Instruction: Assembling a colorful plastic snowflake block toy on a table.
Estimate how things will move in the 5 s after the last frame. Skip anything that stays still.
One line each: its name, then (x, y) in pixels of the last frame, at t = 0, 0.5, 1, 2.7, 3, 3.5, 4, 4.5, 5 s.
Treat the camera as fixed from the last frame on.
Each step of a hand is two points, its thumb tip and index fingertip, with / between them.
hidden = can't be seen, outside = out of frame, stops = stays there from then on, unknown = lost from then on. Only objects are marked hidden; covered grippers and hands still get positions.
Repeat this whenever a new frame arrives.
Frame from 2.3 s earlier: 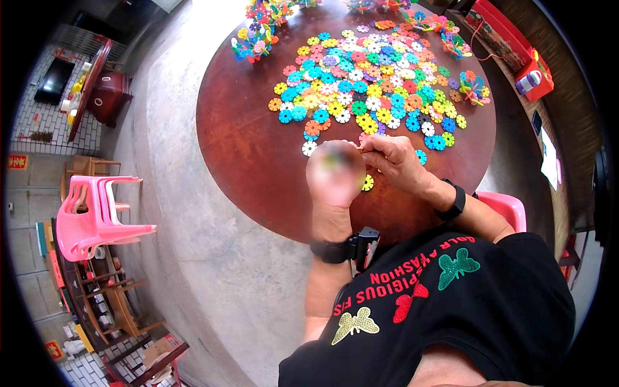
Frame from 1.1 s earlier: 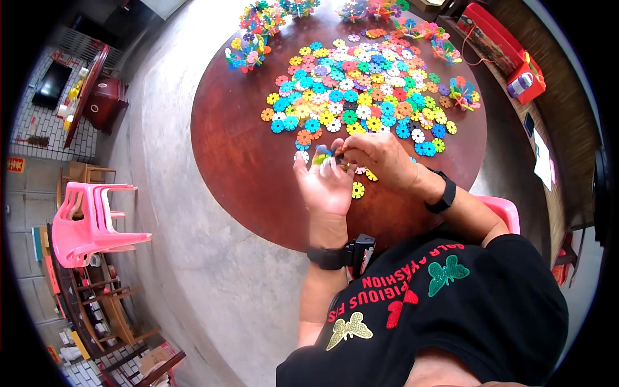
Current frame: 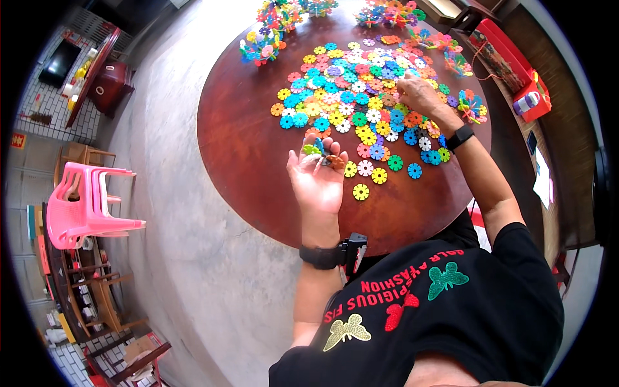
multicolored snowflake block assembly: (322, 157) (321, 156) (319, 159) (315, 160) (313, 161) (309, 160) (309, 165) (316, 168) (324, 166)
brown snowflake disc: (336, 163) (334, 162) (332, 165) (329, 164) (327, 164) (323, 159) (322, 156) (329, 156) (337, 155)
teal snowflake disc: hidden hidden hidden hidden hidden (362, 100) (346, 159) (334, 163) (338, 164)
left hand: (291, 152)/(310, 136) (294, 151)/(310, 136) (290, 154)/(308, 141) (282, 158)/(304, 143) (279, 157)/(300, 146) (282, 153)/(293, 149) (287, 161)/(289, 156) (292, 151)/(302, 159) (301, 150)/(306, 154)
right hand: (402, 95)/(401, 91) (402, 100)/(401, 90) (387, 100)/(385, 91) (360, 94)/(357, 86) (364, 98)/(365, 91) (365, 102)/(362, 89) (354, 159)/(357, 153) (342, 169)/(347, 163) (343, 169)/(350, 165)

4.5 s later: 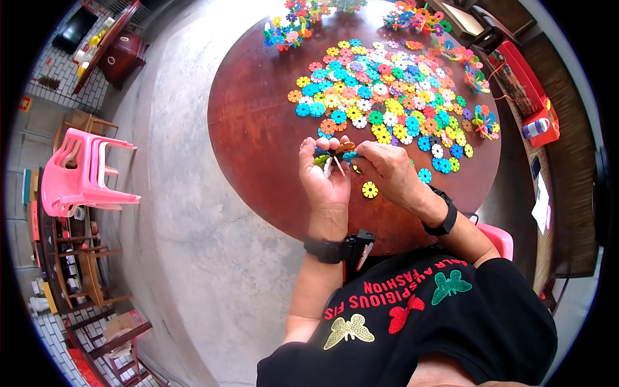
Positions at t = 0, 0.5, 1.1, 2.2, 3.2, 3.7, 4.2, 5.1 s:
teal snowflake disc: (350, 156) (353, 157) (352, 152) (334, 162) (324, 160) (328, 163) (330, 164) (338, 166)
red snowflake disc: hidden hidden hidden hidden (380, 100) (369, 121) (351, 155) (351, 159)
left hand: (308, 138)/(318, 147) (319, 138)/(323, 142) (327, 140)/(331, 139) (301, 137)/(328, 131) (299, 138)/(321, 127) (306, 137)/(327, 127) (311, 137)/(327, 130) (319, 141)/(330, 130)
right hand: (357, 163)/(364, 158) (358, 163)/(365, 160) (357, 156)/(363, 155) (387, 72)/(388, 71) (383, 88)/(385, 83) (387, 104)/(392, 100) (359, 157)/(363, 152) (356, 163)/(362, 159)

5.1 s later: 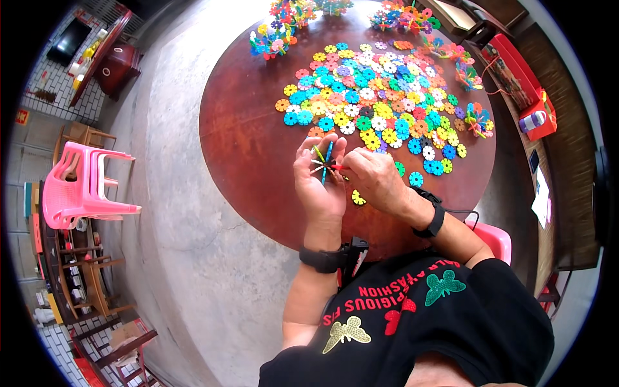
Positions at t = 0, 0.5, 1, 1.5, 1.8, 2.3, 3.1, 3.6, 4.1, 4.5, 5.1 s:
multicolored snowflake block assembly: (325, 164) (325, 157) (301, 159) (311, 158) (310, 160) (315, 162) (321, 163) (323, 164) (325, 164) (331, 163) (324, 155)
teal snowflake disc: (324, 175) (323, 165) (297, 170) (305, 169) (303, 170) (308, 171) (312, 172) (315, 172) (316, 171) (324, 170) (321, 166)
red snowflake disc: (338, 167) (337, 156) (315, 162) (324, 163) (322, 167) (325, 170) (331, 173) (333, 174) (335, 174) (340, 172) (331, 168)
yellow snowflake disc: hidden hidden hidden hidden (343, 127) (333, 160) (336, 163) (338, 164) stops
left hand: (304, 152)/(315, 140) (291, 151)/(312, 135) (272, 155)/(289, 145) (288, 147)/(301, 135) (287, 149)/(302, 135) (295, 147)/(311, 135) (299, 148)/(316, 138) (302, 148)/(322, 139) (305, 147)/(322, 139) (313, 149)/(333, 136) (307, 148)/(305, 132)
right hand: (343, 171)/(348, 167) (342, 160)/(346, 156) (348, 118)/(349, 113) (348, 118)/(347, 105) (349, 131)/(353, 126) (340, 166)/(343, 155) (344, 167)/(350, 163) (345, 168)/(351, 163) (342, 169)/(350, 164) (351, 167)/(352, 162) (337, 159)/(345, 159)

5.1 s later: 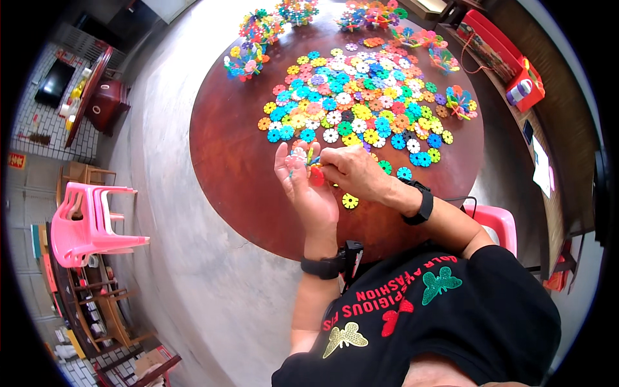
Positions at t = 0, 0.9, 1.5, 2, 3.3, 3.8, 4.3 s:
multicolored snowflake block assembly: (308, 165) (315, 171) (321, 175) (319, 177) (318, 175) (322, 175) (312, 167)
yellow snowflake disc: (326, 175) (325, 183) (327, 188) (329, 189) hidden hidden (318, 180)
left hand: (289, 162)/(287, 146) (276, 162)/(310, 151) (281, 156)/(316, 151) (281, 157)/(316, 162) (296, 164)/(311, 158) (298, 160)/(309, 162) (282, 161)/(302, 145)
right hand: (322, 167)/(329, 166) (390, 119)/(385, 111) (339, 172)/(339, 163) (336, 174)/(335, 166) (333, 180)/(334, 175) (346, 156)/(344, 147) (394, 117)/(388, 106)

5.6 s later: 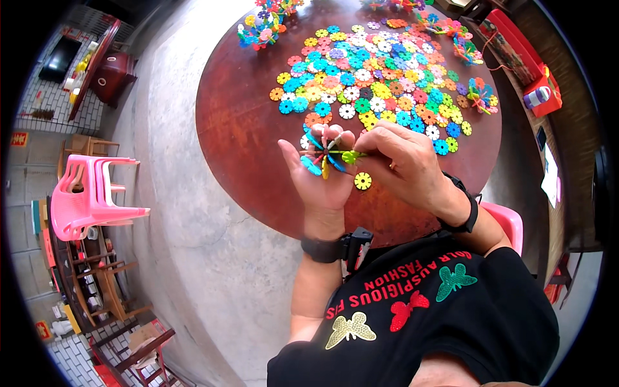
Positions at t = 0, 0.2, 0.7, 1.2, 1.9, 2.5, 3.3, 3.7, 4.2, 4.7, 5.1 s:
multicolored snowflake block assembly: (325, 153) (325, 157) (326, 160) (334, 148) (324, 145) (285, 154) (322, 151) (321, 150) (325, 150) (323, 148) (311, 146)
red snowflake disc: hidden hidden hidden hidden hidden (286, 162) (324, 157) (327, 157) (332, 158) (330, 155) hidden
yellow snowflake disc: (325, 168) (325, 172) (328, 174) (338, 161) hidden hidden hidden hidden hidden hidden (313, 155)
blue snowflake disc: (336, 164) (337, 168) (340, 168) (344, 152) hidden hidden hidden hidden hidden hidden (323, 151)
lime green snowflake disc: (352, 156) (353, 161) (349, 157) (347, 143) hidden hidden hidden hidden hidden hidden (325, 142)
light blue snowflake disc: hidden hidden hidden hidden (326, 142) (413, 110) (345, 155) (346, 153) (344, 156) (336, 157) (299, 153)
left hand: (277, 141)/(313, 131) (274, 144)/(316, 134) (276, 148)/(309, 121) (303, 132)/(323, 120) (311, 134)/(318, 136) (262, 144)/(279, 142) (296, 140)/(313, 128) (298, 144)/(313, 134) (302, 142)/(320, 134) (305, 141)/(321, 135) (280, 143)/(301, 134)
right hand: (361, 161)/(363, 149) (365, 166)/(368, 153) (365, 164)/(368, 153) (370, 135)/(378, 123) (331, 155)/(345, 151) (419, 97)/(419, 110) (348, 164)/(357, 159) (349, 163)/(360, 158) (349, 164)/(360, 160) (342, 168)/(352, 160) (401, 106)/(403, 99)

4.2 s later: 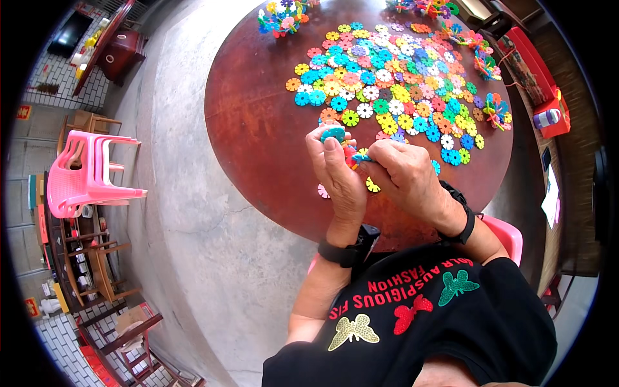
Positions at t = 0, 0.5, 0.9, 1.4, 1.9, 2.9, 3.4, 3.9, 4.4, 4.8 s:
multicolored snowflake block assembly: (343, 148) (341, 146) (327, 143) (335, 146) (327, 144) (323, 145) (329, 143) (327, 149) (335, 153) (338, 156)
lime green snowflake disc: hidden hidden (341, 140) (351, 146) (343, 144) (339, 143) (344, 142) (344, 150) hidden hidden
light blue snowflake disc: (362, 157) (353, 156) (313, 148) (319, 159) (309, 156) (305, 156) (313, 149) (311, 155) (324, 148) hidden
purple snowflake disc: hidden hidden hidden hidden hidden (394, 131) (397, 131) (398, 129) (352, 156) (349, 159)
left hand: (321, 137)/(339, 131) (323, 137)/(340, 132) (294, 135)/(317, 129) (302, 131)/(326, 128) (291, 135)/(318, 128) (285, 137)/(314, 130) (295, 135)/(315, 123) (297, 136)/(312, 130) (298, 135)/(324, 130) (313, 137)/(327, 132)
right hand: (366, 165)/(378, 163) (358, 168)/(370, 162) (420, 112)/(423, 105) (404, 121)/(413, 114) (411, 124)/(410, 113) (399, 135)/(400, 124) (401, 135)/(399, 124) (399, 137)/(398, 127) (359, 162)/(361, 150) (358, 166)/(360, 158)

